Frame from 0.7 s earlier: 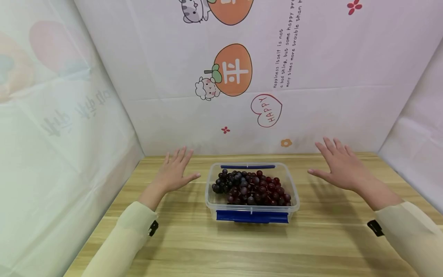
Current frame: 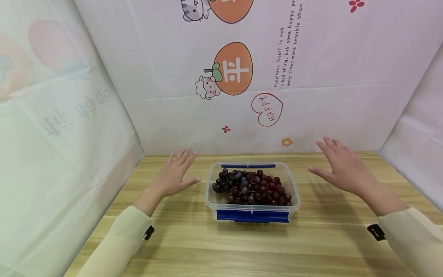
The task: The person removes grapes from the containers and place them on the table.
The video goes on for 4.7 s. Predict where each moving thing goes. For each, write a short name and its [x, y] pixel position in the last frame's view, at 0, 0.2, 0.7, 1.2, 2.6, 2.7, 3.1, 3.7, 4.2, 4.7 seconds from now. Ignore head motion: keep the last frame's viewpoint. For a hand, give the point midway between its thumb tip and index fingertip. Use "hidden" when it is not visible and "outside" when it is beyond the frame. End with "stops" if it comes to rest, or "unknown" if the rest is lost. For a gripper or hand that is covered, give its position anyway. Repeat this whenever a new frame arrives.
left hand: [202, 165] [204, 167] [208, 174] unknown
right hand: [318, 155] [315, 155] [306, 159] [292, 164] [258, 183] [257, 183] [254, 184] [252, 187] [252, 189] [254, 190]

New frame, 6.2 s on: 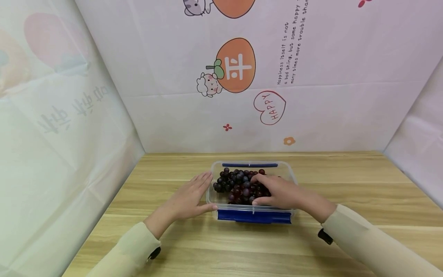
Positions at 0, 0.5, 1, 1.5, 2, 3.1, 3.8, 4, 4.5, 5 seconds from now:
red-purple grape bunch: [264, 191] [263, 191] [262, 190] [262, 189] [261, 189] [261, 182] [261, 177] [262, 172] [268, 160] [278, 150]
right hand: [255, 192] [254, 190] [252, 188] [253, 187] [253, 187] [256, 180] [255, 172] [256, 167] [262, 156] [274, 145]

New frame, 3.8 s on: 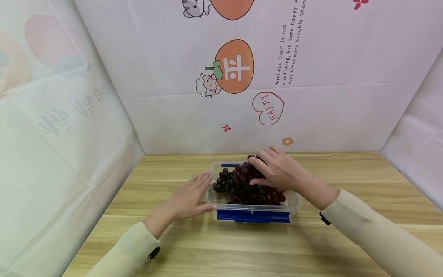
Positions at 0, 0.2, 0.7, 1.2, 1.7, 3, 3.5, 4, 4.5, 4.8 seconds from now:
red-purple grape bunch: [260, 176] [260, 172] [266, 160] [276, 149] [291, 142] [320, 144] [320, 150] [321, 154] [319, 157] [319, 159]
right hand: [254, 172] [254, 167] [261, 156] [272, 145] [290, 135] [317, 138] [316, 142] [315, 147] [313, 151] [314, 153]

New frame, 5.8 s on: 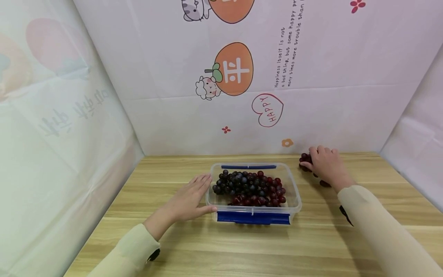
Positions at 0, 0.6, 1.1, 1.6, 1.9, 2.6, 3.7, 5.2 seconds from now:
red-purple grape bunch: [318, 165] [319, 167] [321, 168] [323, 168] [323, 167] [326, 167] [330, 169] [330, 169]
right hand: [313, 159] [314, 160] [318, 163] [323, 164] [324, 164] [323, 163] [318, 153] [262, 162]

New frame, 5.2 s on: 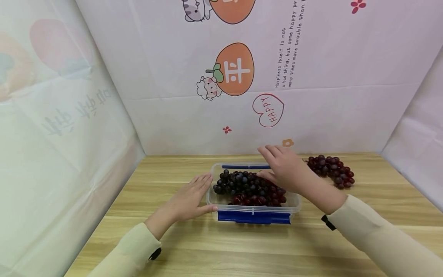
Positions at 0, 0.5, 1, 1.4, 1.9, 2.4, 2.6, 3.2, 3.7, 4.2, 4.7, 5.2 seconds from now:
right hand: [262, 162] [242, 175] [237, 180] [238, 181] [236, 181] [235, 181] [235, 181] [236, 183] [234, 183] [234, 183] [235, 182] [237, 179]

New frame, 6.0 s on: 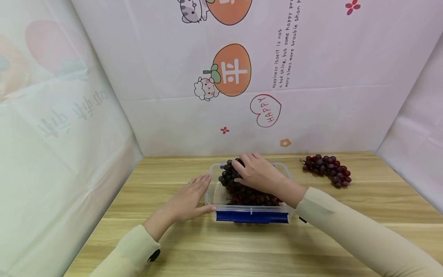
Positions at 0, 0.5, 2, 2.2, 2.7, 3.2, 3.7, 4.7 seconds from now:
black grape bunch: [244, 175] [247, 172] [270, 158] [275, 155] [290, 147] [309, 140] [332, 138] [365, 141]
right hand: [239, 172] [243, 169] [266, 157] [271, 153] [287, 144] [309, 138] [334, 137] [371, 143]

